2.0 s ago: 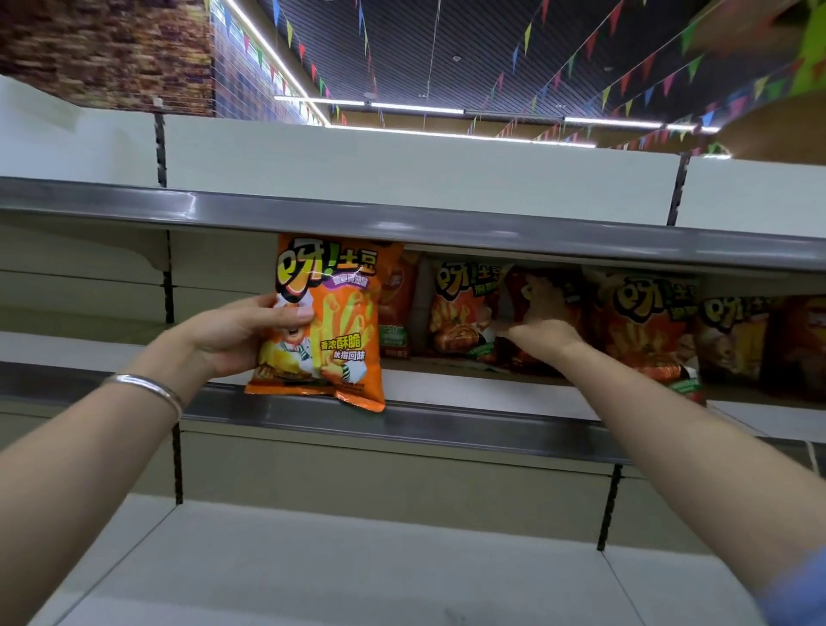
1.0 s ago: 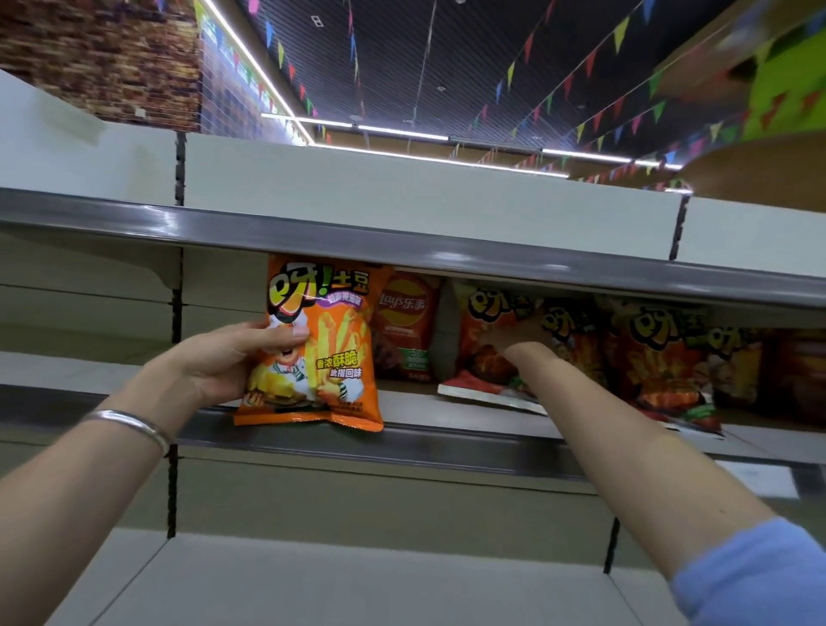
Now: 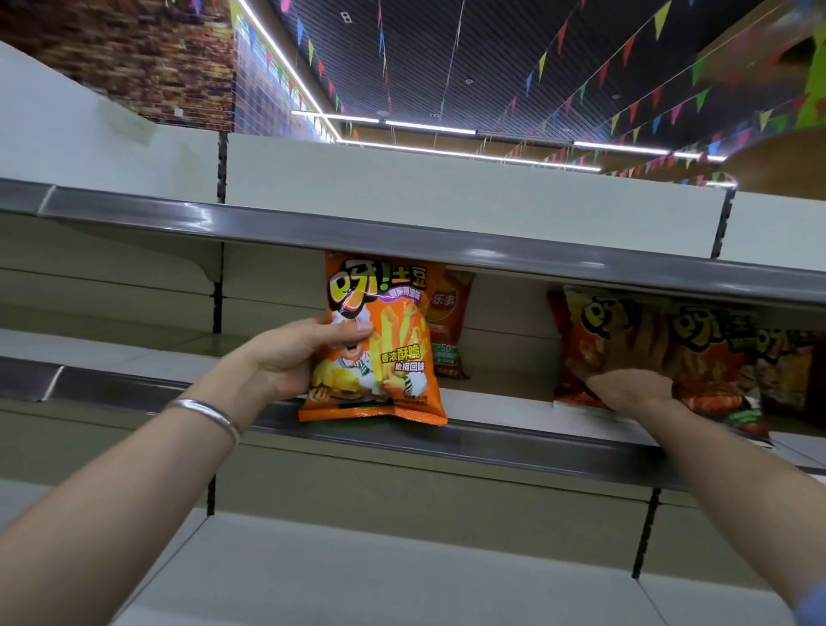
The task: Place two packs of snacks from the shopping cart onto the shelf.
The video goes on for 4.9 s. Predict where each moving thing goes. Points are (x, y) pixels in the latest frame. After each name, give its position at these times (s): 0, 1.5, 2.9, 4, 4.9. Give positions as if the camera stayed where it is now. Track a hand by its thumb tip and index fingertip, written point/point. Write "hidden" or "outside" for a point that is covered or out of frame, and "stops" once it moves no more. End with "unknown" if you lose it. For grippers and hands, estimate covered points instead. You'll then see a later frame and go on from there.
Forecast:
orange potato sticks bag: (378, 339) (507, 344) (502, 330) (516, 325) (516, 325)
red and cream potato sticks bag: (608, 348) (609, 347) (609, 347) (615, 341) (642, 356)
left hand: (377, 341)/(383, 331) (498, 340)/(486, 339) (437, 328)/(392, 273) (622, 413)/(586, 385) (596, 396)/(544, 342)
right hand: (564, 355)/(617, 326) (501, 363)/(517, 356) (495, 348)/(532, 300) (580, 348)/(629, 303) (588, 366)/(611, 356)

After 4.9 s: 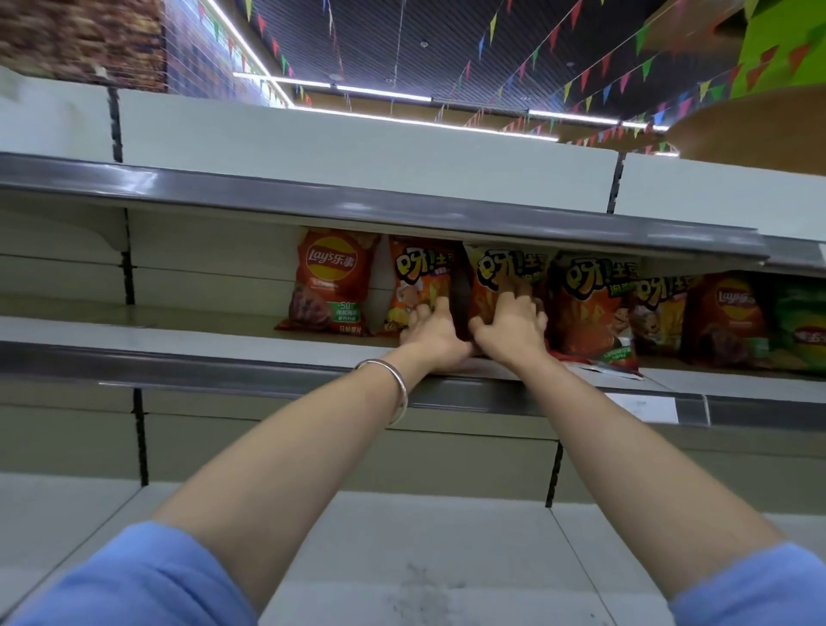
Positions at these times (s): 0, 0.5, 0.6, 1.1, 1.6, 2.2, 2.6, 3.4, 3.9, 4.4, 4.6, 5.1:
left hand: (479, 341)/(440, 295) (396, 351)/(350, 278) (352, 357)/(301, 280) outside unknown
right hand: (475, 316)/(499, 306) (399, 333)/(426, 285) (355, 337)/(383, 290) outside outside outside outside outside outside outside outside outside

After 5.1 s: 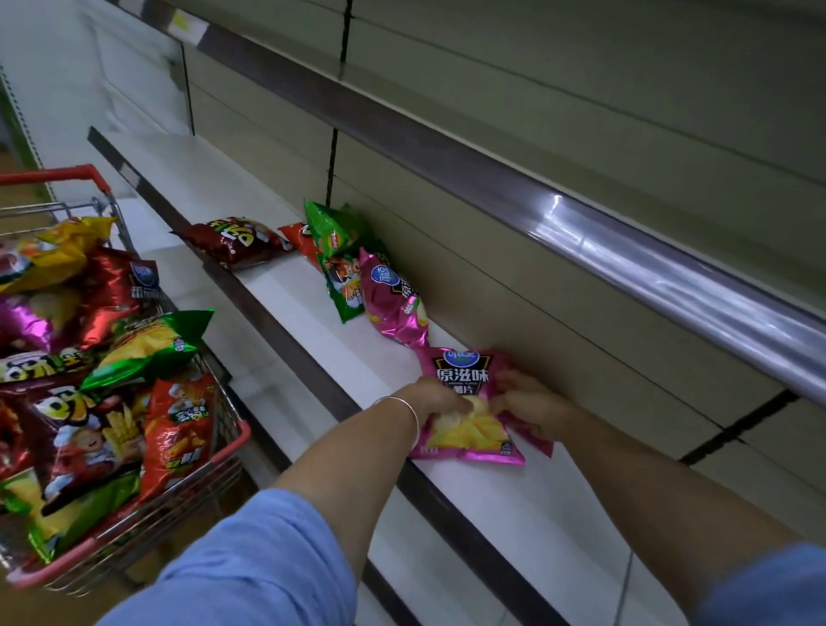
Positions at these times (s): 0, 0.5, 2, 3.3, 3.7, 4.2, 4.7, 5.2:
magenta Copico chips bag: (465, 405) (465, 410) (447, 400) outside outside hidden hidden hidden
pink Lay's chips bag: (523, 407) (523, 405) (490, 362) outside hidden hidden hidden hidden
left hand: (477, 412)/(453, 403) (475, 414)/(462, 401) (466, 387)/(419, 364) unknown
right hand: (493, 418)/(479, 395) (505, 428)/(523, 388) (463, 419)/(514, 345) unknown

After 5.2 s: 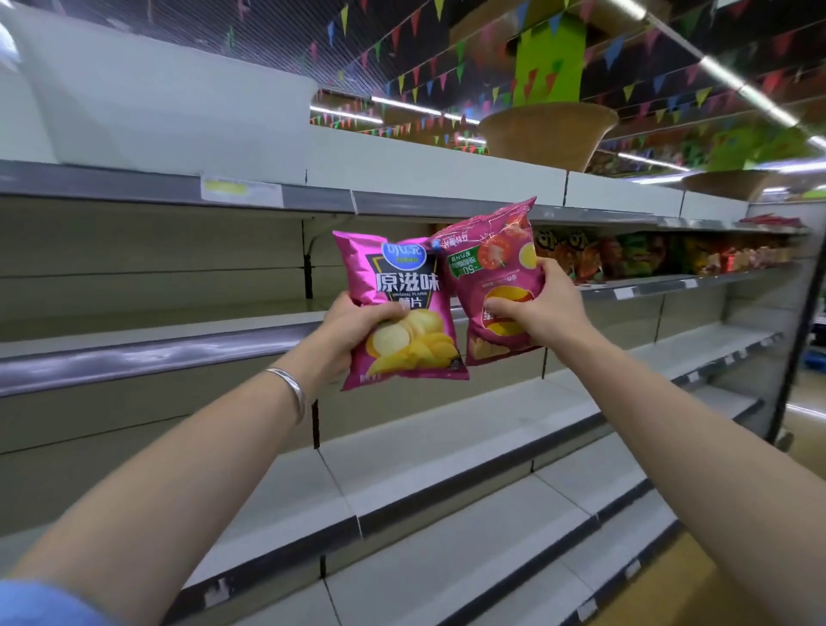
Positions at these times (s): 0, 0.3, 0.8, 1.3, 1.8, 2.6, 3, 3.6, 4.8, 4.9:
magenta Copico chips bag: (403, 310) (393, 298) (363, 279) (405, 262) (426, 254) (413, 262) (417, 257) (415, 256) (433, 246) (433, 246)
pink Lay's chips bag: (493, 284) (479, 252) (448, 251) (483, 249) (474, 257) (472, 265) (468, 269) (455, 276) (380, 264) (378, 262)
left hand: (409, 314)/(401, 300) (397, 299)/(390, 287) (369, 273)/(359, 273) (400, 267)/(403, 266) (434, 262)/(426, 251) (417, 264)/(413, 262) (419, 261)/(416, 259) (414, 250)/(382, 241) (382, 253)/(352, 253) (381, 249)/(354, 249)
right hand: (483, 302)/(521, 263) (477, 280)/(502, 235) (443, 275)/(467, 237) (487, 272)/(500, 233) (482, 275)/(490, 238) (483, 280)/(487, 245) (481, 285)/(481, 248) (468, 291)/(465, 253) (405, 277)/(403, 254) (399, 274)/(400, 256)

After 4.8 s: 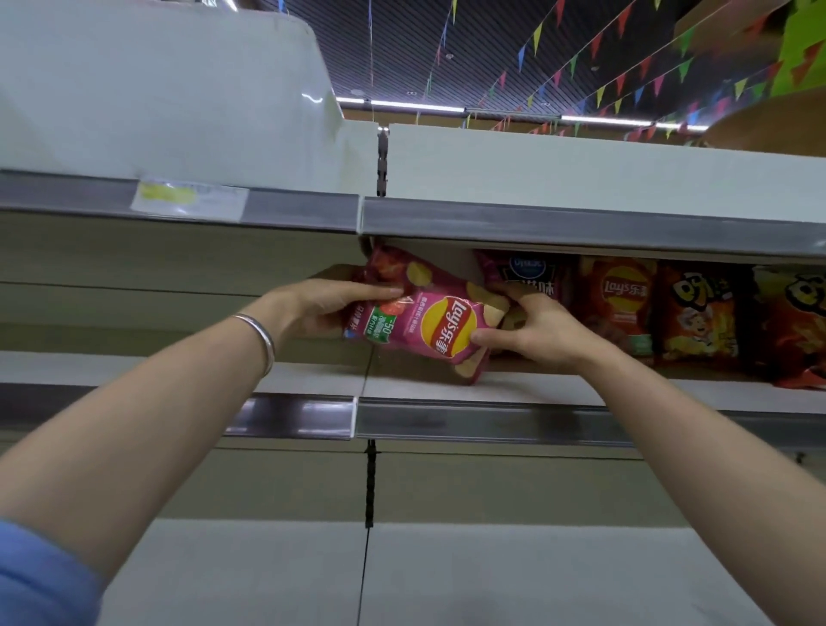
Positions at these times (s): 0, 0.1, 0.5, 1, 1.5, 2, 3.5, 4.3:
pink Lay's chips bag: (426, 315) (423, 312) (437, 308) (452, 303) (431, 307) (430, 306) (422, 308) (515, 323)
left hand: (405, 301)/(399, 293) (402, 295)/(399, 287) (407, 321)/(408, 305) (430, 307)/(421, 290) (431, 277)/(426, 270) (429, 280)/(417, 282) (417, 321)/(414, 319) (449, 305)/(425, 294)
right hand: (465, 340)/(476, 300) (459, 334)/(473, 304) (471, 331)/(496, 320) (480, 335)/(499, 311) (450, 320)/(462, 319) (450, 324)/(461, 329) (439, 297)/(452, 261) (494, 337)/(526, 320)

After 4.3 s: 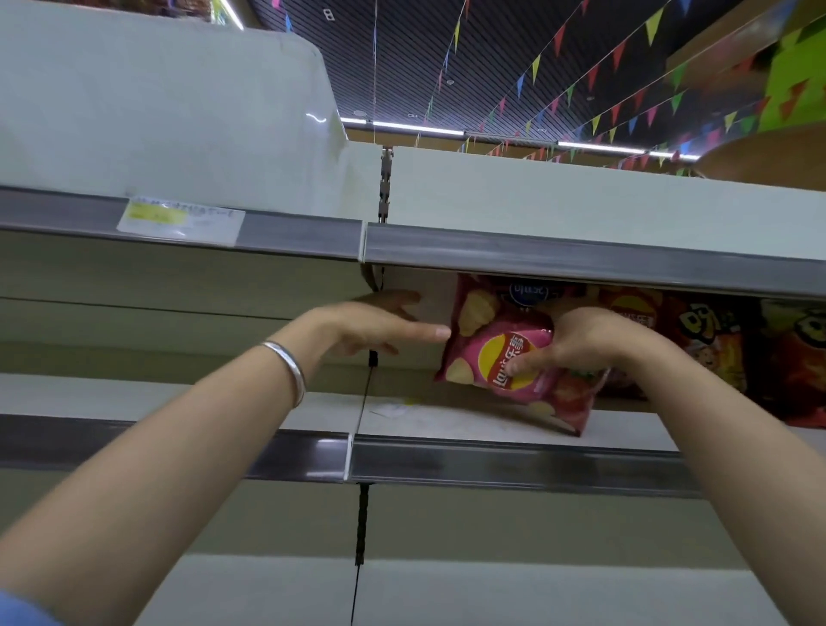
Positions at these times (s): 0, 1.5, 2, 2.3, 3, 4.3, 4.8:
pink Lay's chips bag: (523, 358) (440, 325) (439, 326) (445, 329) (453, 328) hidden hidden
left hand: (454, 338)/(427, 322) (447, 355)/(413, 296) (433, 334)/(395, 291) (427, 329)/(405, 319) (302, 336)/(285, 335) outside outside
right hand: (501, 372)/(532, 352) (435, 331)/(479, 301) (443, 331)/(479, 292) (426, 335)/(460, 296) (321, 339)/(338, 313) outside outside

